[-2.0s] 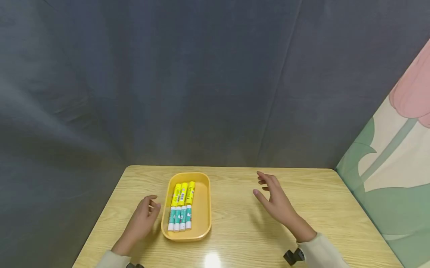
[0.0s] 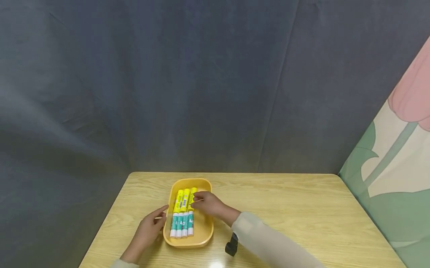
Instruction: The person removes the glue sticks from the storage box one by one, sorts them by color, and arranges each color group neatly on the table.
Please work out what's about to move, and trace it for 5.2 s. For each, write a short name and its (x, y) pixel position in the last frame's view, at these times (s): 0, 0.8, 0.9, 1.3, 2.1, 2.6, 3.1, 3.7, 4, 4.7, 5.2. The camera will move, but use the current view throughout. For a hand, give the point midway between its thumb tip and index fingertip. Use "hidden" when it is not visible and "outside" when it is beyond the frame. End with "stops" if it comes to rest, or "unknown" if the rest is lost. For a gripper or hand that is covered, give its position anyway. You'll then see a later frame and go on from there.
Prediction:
yellow glue stick: (192, 199) (192, 199) (192, 199) (192, 199) (193, 200) (192, 199) (192, 198) (192, 194) (192, 189) (206, 190) (218, 191)
right hand: (197, 200) (196, 199) (196, 201) (197, 204) (198, 202) (198, 201) (198, 201) (197, 196) (197, 190) (212, 190) (224, 192)

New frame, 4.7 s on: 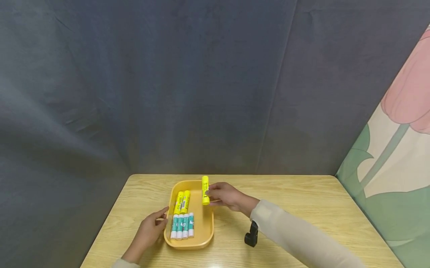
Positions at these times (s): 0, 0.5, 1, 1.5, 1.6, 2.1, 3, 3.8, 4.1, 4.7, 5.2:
yellow glue stick: (206, 191) (218, 192) (230, 200) (233, 206) (233, 206) (233, 204) (228, 194) stops
right hand: (211, 191) (224, 193) (234, 201) (238, 205) (238, 205) (238, 207) (241, 203) (224, 185) (209, 189) (198, 198) (194, 202)

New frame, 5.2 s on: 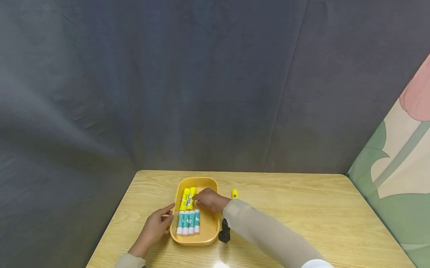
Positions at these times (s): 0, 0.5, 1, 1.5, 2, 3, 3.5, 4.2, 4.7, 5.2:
yellow glue stick: (191, 198) (191, 198) (192, 198) (192, 198) (192, 198) (190, 198) (190, 197) (191, 196) (206, 174) (234, 183)
right hand: (200, 199) (198, 198) (198, 198) (198, 198) (198, 197) (196, 197) (195, 196) (195, 195) (211, 173) (239, 182)

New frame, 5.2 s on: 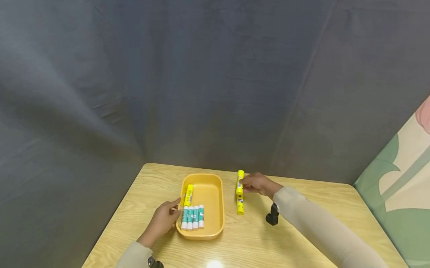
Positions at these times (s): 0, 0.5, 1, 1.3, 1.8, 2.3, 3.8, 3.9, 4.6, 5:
yellow glue stick: (240, 183) (249, 195) (250, 201) (249, 201) (249, 203) stops
right hand: (246, 182) (253, 192) (253, 198) (253, 200) (252, 201) (252, 201) (255, 197) (255, 195) (251, 180) (240, 178)

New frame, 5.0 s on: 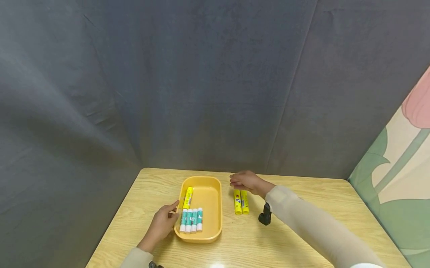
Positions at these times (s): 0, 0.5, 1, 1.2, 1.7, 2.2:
right hand: (236, 178) (225, 179) (214, 184) (211, 186) (206, 191) (201, 194)

